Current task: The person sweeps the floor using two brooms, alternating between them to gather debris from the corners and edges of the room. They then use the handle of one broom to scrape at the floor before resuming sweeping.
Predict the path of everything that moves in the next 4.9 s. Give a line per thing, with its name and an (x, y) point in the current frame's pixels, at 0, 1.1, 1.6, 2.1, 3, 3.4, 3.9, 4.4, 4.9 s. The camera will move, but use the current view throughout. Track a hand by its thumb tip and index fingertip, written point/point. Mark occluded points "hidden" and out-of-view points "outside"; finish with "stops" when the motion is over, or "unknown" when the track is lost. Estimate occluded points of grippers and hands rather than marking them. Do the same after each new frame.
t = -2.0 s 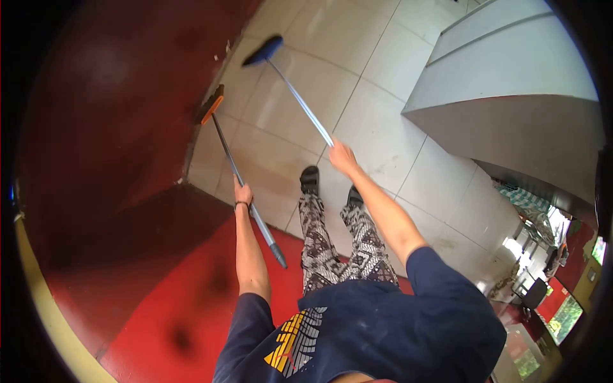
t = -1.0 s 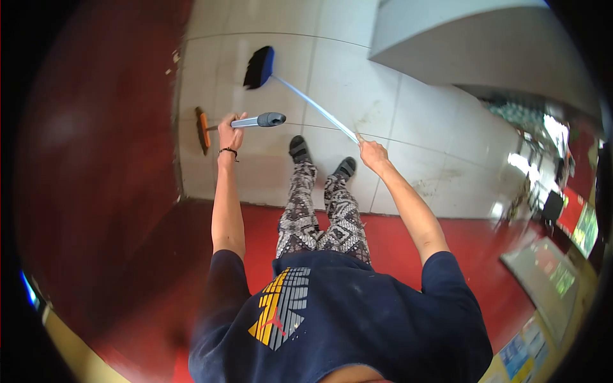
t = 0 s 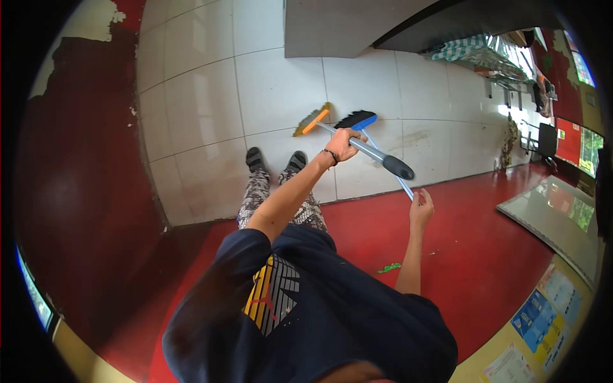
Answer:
orange broom with grey handle: (351, 140) (162, 121) (235, 139) (333, 148) (180, 148) (150, 129) (197, 138) (244, 163) (303, 256)
blue broom with black bristles: (377, 149) (310, 131) (254, 80) (354, 157) (290, 149) (253, 133) (377, 165) (375, 275) (251, 293)
left hand: (365, 142)/(353, 144) (173, 122)/(170, 122) (261, 159)/(256, 156) (368, 167)/(358, 168) (194, 136)/(184, 147) (184, 133)/(173, 138) (238, 148)/(224, 147) (288, 140)/(269, 143) (344, 251)/(329, 241)
right hand: (416, 194)/(423, 188) (323, 202)/(331, 195) (289, 119)/(289, 108) (396, 215)/(397, 213) (325, 184)/(322, 173) (280, 137)/(271, 151) (416, 175)/(405, 181) (359, 308)/(347, 303) (258, 319)/(252, 310)

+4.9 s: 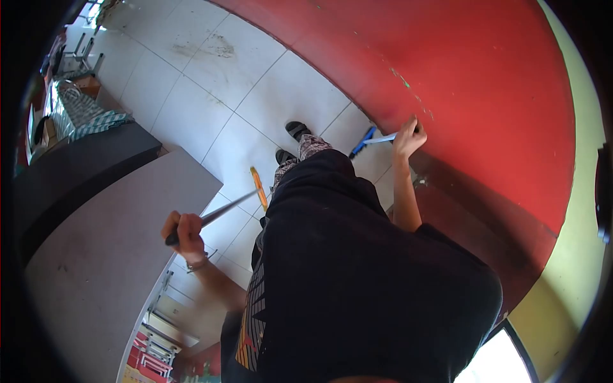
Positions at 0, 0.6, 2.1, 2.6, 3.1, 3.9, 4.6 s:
orange broom with grey handle: (220, 211) (265, 137) (312, 180) (379, 221) (401, 250) (411, 249) (368, 206)
blue broom with black bristles: (381, 140) (393, 181) (317, 138) (410, 230) (415, 224) (412, 240) (403, 231)
left hand: (182, 214)/(184, 234) (197, 149)/(191, 159) (259, 189)/(247, 193) (356, 227)/(347, 233) (384, 258)/(379, 264) (399, 254)/(393, 256) (370, 207)/(365, 208)
right hand: (415, 116)/(408, 128) (398, 144)/(403, 148) (325, 190)/(324, 182) (385, 267)/(389, 261) (397, 254)/(396, 254) (378, 270)/(379, 269) (379, 253)/(380, 249)

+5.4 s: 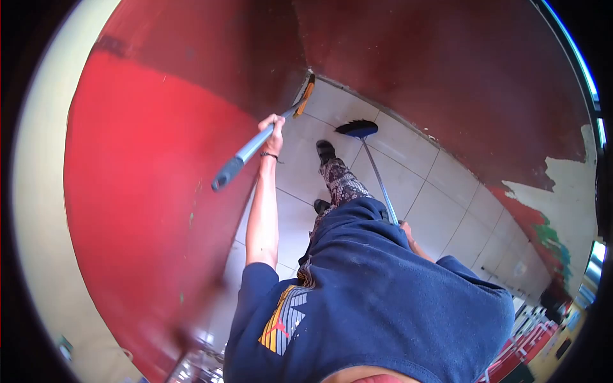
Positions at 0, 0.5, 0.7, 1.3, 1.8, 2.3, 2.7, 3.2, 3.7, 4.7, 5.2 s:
orange broom with grey handle: (272, 127) (279, 45) (282, 31) (289, 28) (267, 56) (271, 28) (284, 24) (259, 69) (241, 142) (269, 199) (292, 167)
blue broom with black bristles: (376, 172) (364, 169) (365, 163) (362, 142) (372, 151) (364, 166) (372, 171) (380, 166) (380, 172) (455, 165) (458, 137)
left hand: (282, 118)/(279, 128) (290, 40)/(285, 48) (292, 27)/(289, 33) (293, 21)/(289, 27) (272, 47)/(272, 54) (285, 22)/(286, 27) (293, 22)/(293, 26) (264, 59)/(262, 67) (244, 131)/(243, 139) (268, 186)/(268, 198) (297, 149)/(294, 161)
right hand: (393, 226)/(396, 225) (378, 200)/(378, 204) (379, 173)/(378, 179) (386, 149)/(382, 151) (381, 137)/(376, 136) (372, 162)/(375, 167) (379, 153)/(381, 161) (386, 154)/(390, 162) (382, 186)/(386, 190) (488, 139)/(480, 135) (434, 85)/(429, 86)

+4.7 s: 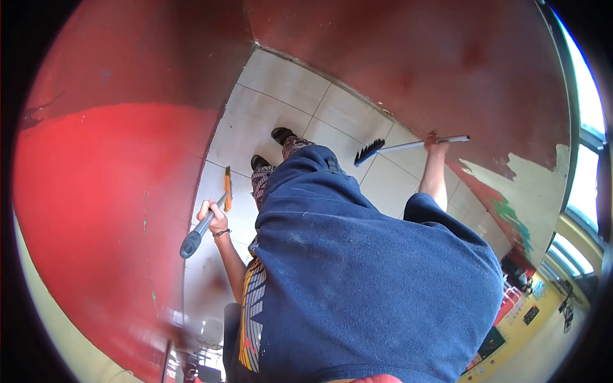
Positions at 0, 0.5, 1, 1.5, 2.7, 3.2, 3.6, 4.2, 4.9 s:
orange broom with grey handle: (213, 213) (229, 189) (246, 103) (189, 127) (202, 332) (272, 322) (257, 280) (269, 314) (339, 291)
blue broom with black bristles: (410, 145) (419, 116) stops
left hand: (210, 200)/(212, 212) (232, 168)/(231, 182) (274, 85)/(268, 94) (208, 102)/(205, 99) (203, 293)/(199, 295) (263, 284)/(263, 283) (252, 245)/(251, 250) (250, 283)/(248, 285) (325, 265)/(322, 268)
right hand: (447, 134)/(439, 128) (393, 76)/(388, 74) (245, 155)/(262, 126) (151, 159)/(156, 155) (186, 381)/(194, 373) (247, 369)/(257, 361) (242, 324)/(238, 318) (275, 360)/(266, 355) (313, 347)/(309, 343)

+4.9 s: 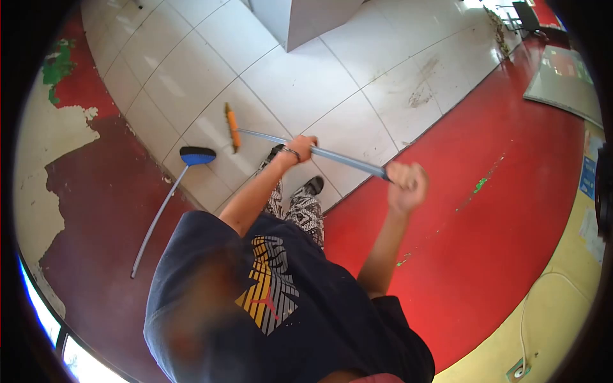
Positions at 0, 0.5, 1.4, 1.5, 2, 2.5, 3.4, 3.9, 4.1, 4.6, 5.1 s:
orange broom with grey handle: (311, 149) (339, 156) (344, 179) (348, 171) (444, 163) (447, 232) (465, 206) (509, 152) (512, 150) (493, 171) (503, 151)
left hand: (309, 149)/(315, 145) (340, 156)/(344, 146) (332, 175)/(335, 171) (336, 165)/(339, 162) (426, 154)/(433, 153) (415, 235)/(419, 239) (435, 204)/(434, 206) (485, 146)/(485, 148) (489, 150)/(490, 151) (462, 179)/(462, 180) (479, 156)/(480, 158)
right hand: (420, 169)/(415, 186) (432, 171)/(427, 187) (414, 161)/(416, 175) (416, 161)/(418, 176) (480, 206)/(477, 218) (495, 255)/(483, 265) (501, 217)/(495, 220) (537, 171)/(532, 173) (538, 181)/(533, 182) (531, 185)/(527, 187) (535, 170)/(531, 172)

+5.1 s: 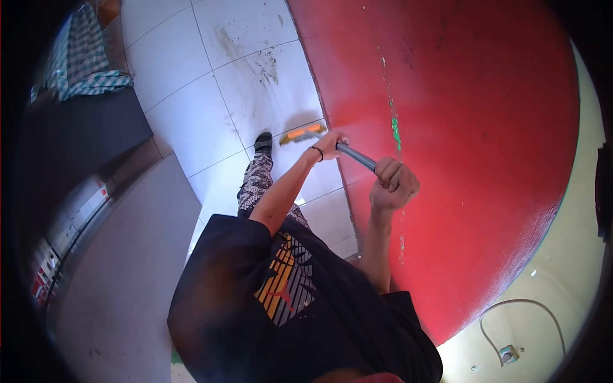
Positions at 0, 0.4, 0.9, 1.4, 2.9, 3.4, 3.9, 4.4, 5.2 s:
orange broom with grey handle: (343, 147) (340, 130) (310, 182) (288, 174) (268, 129) (256, 219) (232, 278) (213, 257) (283, 266)
left hand: (341, 147)/(345, 145) (342, 127)/(348, 122) (304, 170)/(301, 164) (292, 157)/(289, 151) (276, 107)/(277, 98) (267, 188)/(263, 183) (236, 255)/(232, 251) (224, 213)/(220, 211) (285, 236)/(282, 236)
right hand: (403, 166)/(394, 187) (460, 201)/(443, 214) (373, 155)/(382, 166) (310, 146)/(327, 147) (330, 77)/(341, 96) (329, 206)/(344, 210) (218, 289)/(228, 286) (209, 290)/(230, 288) (272, 255)/(289, 252)

